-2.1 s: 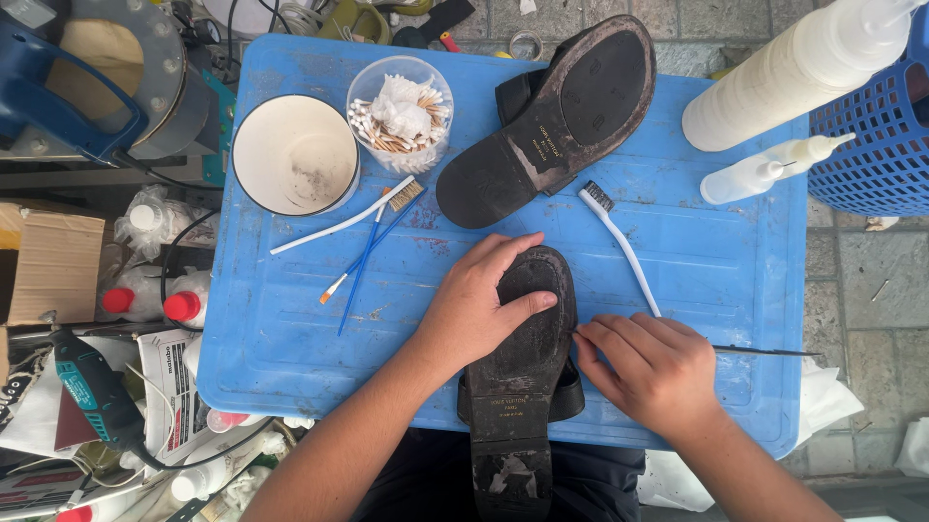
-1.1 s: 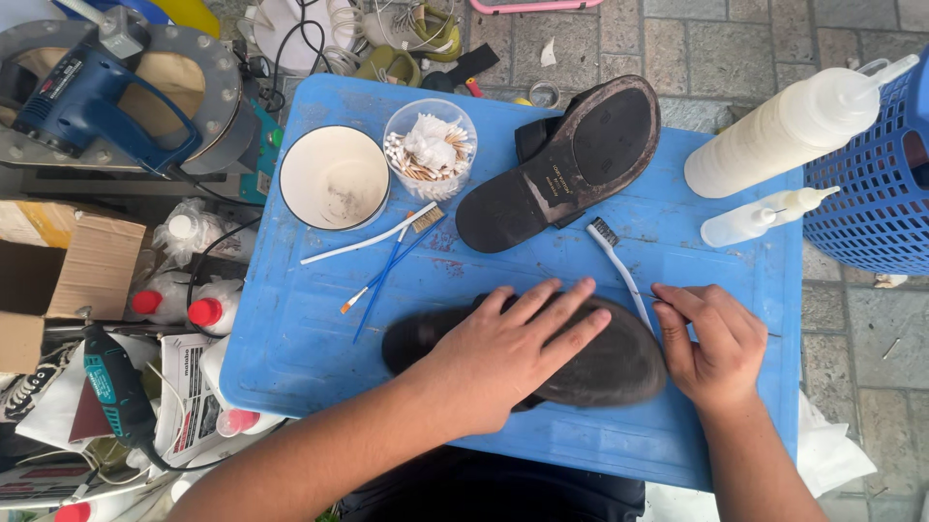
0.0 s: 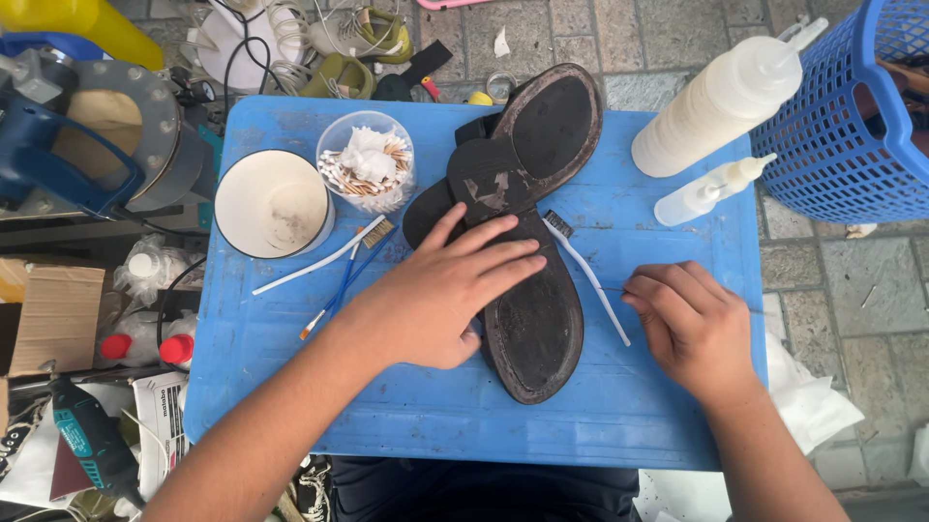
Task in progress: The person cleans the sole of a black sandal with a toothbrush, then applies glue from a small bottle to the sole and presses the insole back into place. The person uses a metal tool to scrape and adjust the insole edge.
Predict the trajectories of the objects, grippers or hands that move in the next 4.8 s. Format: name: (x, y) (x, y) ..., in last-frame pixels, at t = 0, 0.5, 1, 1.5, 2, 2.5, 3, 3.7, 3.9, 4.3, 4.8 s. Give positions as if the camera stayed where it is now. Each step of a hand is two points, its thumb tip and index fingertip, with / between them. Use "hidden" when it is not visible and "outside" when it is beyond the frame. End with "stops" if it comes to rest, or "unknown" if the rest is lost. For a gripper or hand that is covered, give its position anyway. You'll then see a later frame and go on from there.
thin metal scraping tool: (694, 307) (675, 283) (669, 246) (667, 261) (662, 259) (661, 269) (663, 274) (668, 293) (669, 289) (671, 295) (671, 297)
left hand: (467, 334)/(535, 264) (529, 350)/(541, 257) (527, 353)/(542, 251) (526, 357)/(547, 247) (527, 350)/(547, 250) (526, 352)/(546, 262) stops
right hand: (628, 296)/(634, 290) (576, 297)/(572, 282) (582, 284)/(563, 274) (567, 289)/(558, 289) (574, 286)/(559, 281) (573, 295)/(558, 286) (577, 299)/(561, 294) (574, 307)/(565, 301) stops

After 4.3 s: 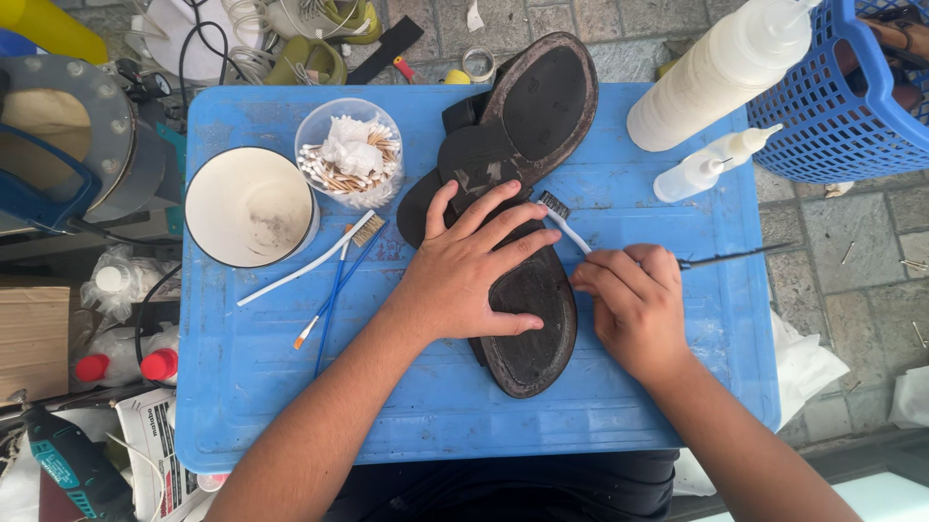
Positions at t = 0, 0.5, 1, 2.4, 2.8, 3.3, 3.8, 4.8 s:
thin metal scraping tool: (684, 265) (684, 268) (686, 269) (693, 276) (695, 280) (697, 279) (707, 298) (699, 290)
right hand: (586, 279)/(577, 274) (587, 279)/(575, 276) (593, 285)/(577, 277) (597, 287)/(583, 281) (601, 290)/(585, 285) (601, 288)/(583, 281) (606, 301)/(588, 292) (601, 296)/(585, 287)

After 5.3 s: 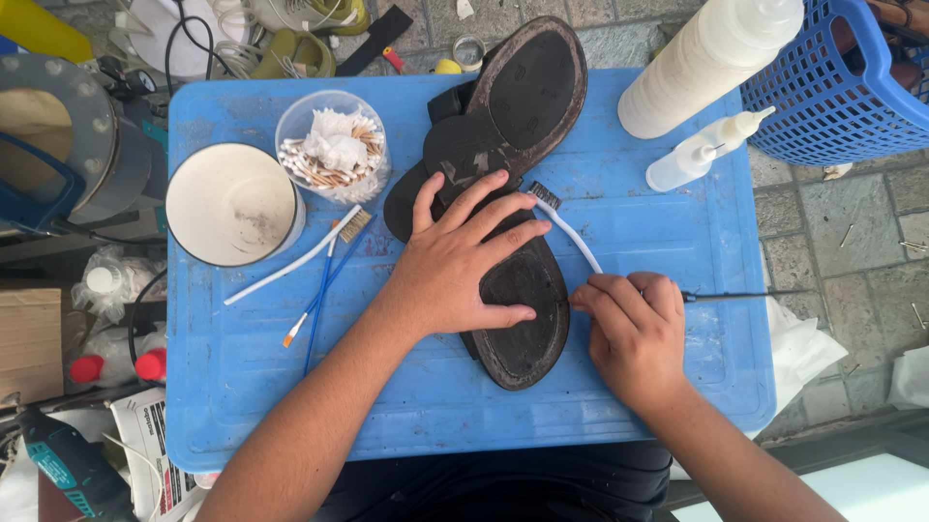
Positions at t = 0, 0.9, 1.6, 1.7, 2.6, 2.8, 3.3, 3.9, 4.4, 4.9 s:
thin metal scraping tool: (690, 296) (688, 290) (666, 317) (662, 319) (693, 279) (696, 267) (670, 306) (668, 300) stops
white toothbrush with black bristles: (576, 238) (576, 238) (576, 238) (576, 238) (587, 223) (593, 210) stops
left hand: (529, 324)/(544, 233) (532, 325)/(547, 232) (531, 326)/(551, 246) (557, 345)/(542, 248) (559, 323)/(546, 260) (545, 278)/(543, 264) (525, 271)/(544, 251) stops
right hand: (596, 302)/(576, 293) (595, 296)/(577, 287) (596, 319)/(579, 302) (587, 317)/(580, 300) (617, 270)/(609, 259) (605, 267)/(621, 245) (567, 317)/(570, 302) (573, 303)/(565, 294) (580, 314)/(569, 304) (584, 303)/(566, 294)

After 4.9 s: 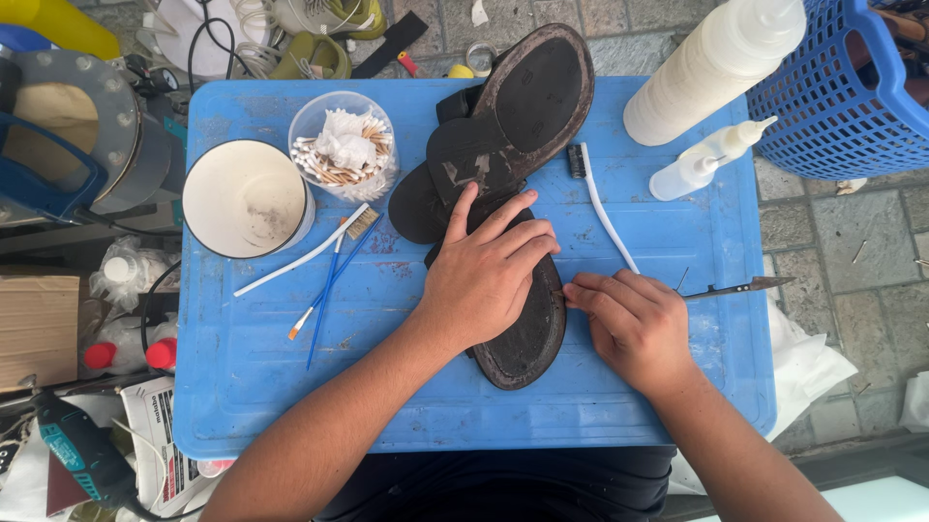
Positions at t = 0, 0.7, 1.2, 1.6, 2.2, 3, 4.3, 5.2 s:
left hand: (531, 265)/(550, 248) (531, 268)/(551, 249) (531, 264)/(552, 247) (531, 263)/(549, 247) (531, 263)/(551, 247) (533, 262)/(551, 246) (531, 268)/(551, 246) (526, 274)/(528, 249)

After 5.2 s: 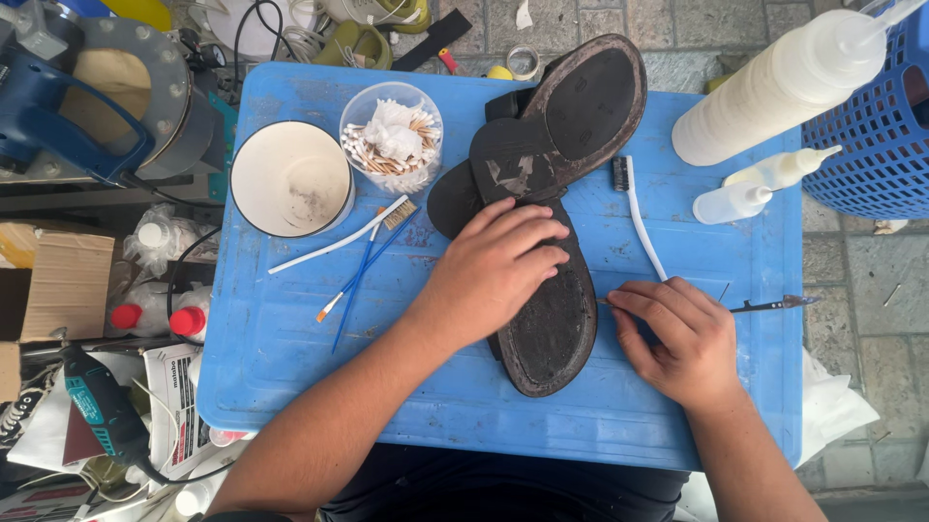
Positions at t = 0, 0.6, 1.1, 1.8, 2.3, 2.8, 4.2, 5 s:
left hand: (556, 283)/(560, 258) (569, 359)/(577, 323) (520, 248)/(508, 240) (553, 297)/(566, 266) (551, 296)/(565, 263) (550, 295)/(578, 253) (546, 291)/(584, 259) (549, 294)/(583, 260)

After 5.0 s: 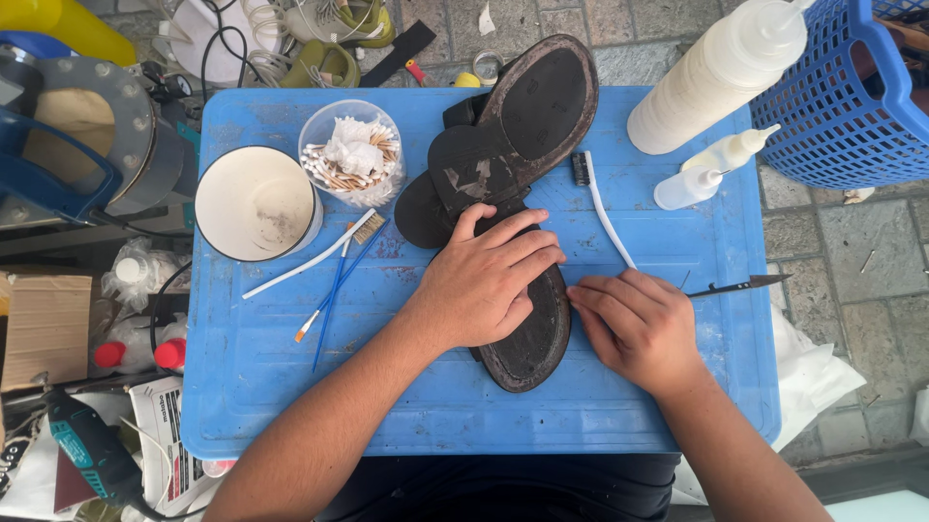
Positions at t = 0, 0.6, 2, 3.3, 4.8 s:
thin metal scraping tool: (679, 296) (684, 313) (679, 315) (683, 318) (687, 320)
right hand: (581, 301)/(577, 292) (581, 319)/(579, 309) (574, 307)/(579, 296) (575, 321)/(581, 313) (574, 326)/(580, 321)

